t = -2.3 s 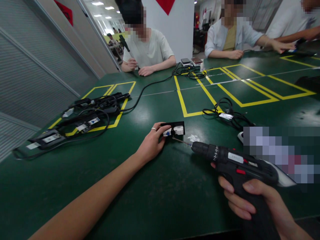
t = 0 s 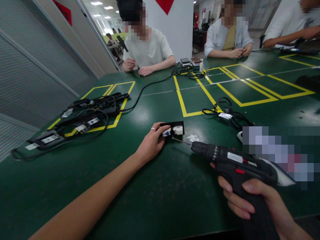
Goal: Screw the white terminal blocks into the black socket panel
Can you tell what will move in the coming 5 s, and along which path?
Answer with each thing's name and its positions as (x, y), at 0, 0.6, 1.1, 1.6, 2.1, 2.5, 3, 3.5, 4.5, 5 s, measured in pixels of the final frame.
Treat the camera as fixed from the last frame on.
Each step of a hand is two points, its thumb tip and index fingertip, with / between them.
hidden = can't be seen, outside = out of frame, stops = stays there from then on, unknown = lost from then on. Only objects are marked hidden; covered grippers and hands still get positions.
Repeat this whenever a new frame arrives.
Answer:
right hand: (245, 186)/(223, 169) (244, 186)/(223, 167) (246, 187)/(221, 167) (245, 186)/(221, 165) (244, 186)/(222, 168) (246, 187)/(221, 166) (245, 185)/(222, 167) (245, 186)/(224, 169) (244, 185)/(219, 165) (242, 183)/(217, 162)

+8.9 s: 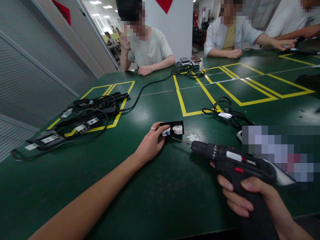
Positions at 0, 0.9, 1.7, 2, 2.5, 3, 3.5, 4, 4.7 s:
right hand: (242, 183)/(219, 165) (243, 183)/(217, 164) (242, 182)/(218, 165) (242, 183)/(219, 166) (243, 182)/(220, 166) (245, 183)/(224, 170) (244, 182)/(220, 166) (245, 183)/(227, 173) (243, 185)/(221, 167)

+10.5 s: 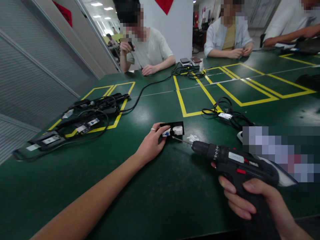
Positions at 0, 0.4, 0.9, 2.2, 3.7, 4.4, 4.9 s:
black cordless drill: (242, 170) (242, 170) (241, 170) (240, 168) (195, 163) (193, 157) (204, 157)
left hand: (165, 137)/(171, 127) (165, 137)/(171, 127) (165, 137)/(171, 127) (165, 137)/(171, 127) (171, 139)/(172, 128) (170, 141)/(170, 129) (119, 145)/(124, 138)
right hand: (245, 185)/(222, 166) (244, 184)/(222, 167) (245, 184)/(221, 167) (241, 181)/(220, 165) (203, 178)/(198, 143) (201, 172)/(191, 136) (163, 135)/(163, 123)

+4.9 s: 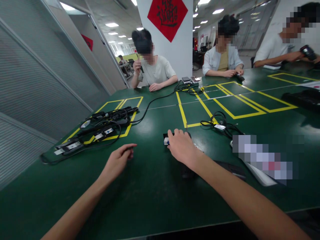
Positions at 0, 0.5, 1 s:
left hand: (133, 150)/(136, 144) (106, 161)/(109, 157) (107, 161)/(109, 156)
right hand: (168, 142)/(168, 133) (168, 144)/(167, 137) (171, 143)/(172, 139)

